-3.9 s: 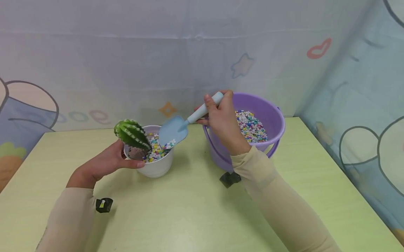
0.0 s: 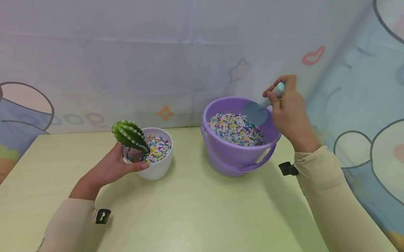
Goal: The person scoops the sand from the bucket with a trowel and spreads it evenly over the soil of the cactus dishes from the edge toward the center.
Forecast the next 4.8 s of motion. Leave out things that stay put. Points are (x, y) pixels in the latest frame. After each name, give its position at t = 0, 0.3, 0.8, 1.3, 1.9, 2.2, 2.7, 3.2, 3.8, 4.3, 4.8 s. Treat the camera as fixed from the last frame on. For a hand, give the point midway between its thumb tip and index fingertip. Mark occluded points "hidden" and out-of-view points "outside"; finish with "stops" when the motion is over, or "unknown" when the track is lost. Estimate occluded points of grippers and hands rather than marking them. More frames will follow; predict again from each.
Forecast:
light blue plastic trowel: (263, 106) (259, 108) (253, 116) (254, 125) stops
right hand: (267, 90) (259, 94) (256, 99) (265, 99) (262, 101) stops

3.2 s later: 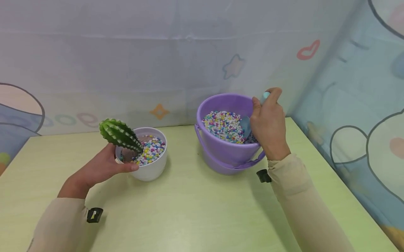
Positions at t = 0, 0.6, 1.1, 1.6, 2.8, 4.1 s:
right hand: (256, 97) (256, 97) (256, 97) (256, 97) (270, 96) (265, 98)

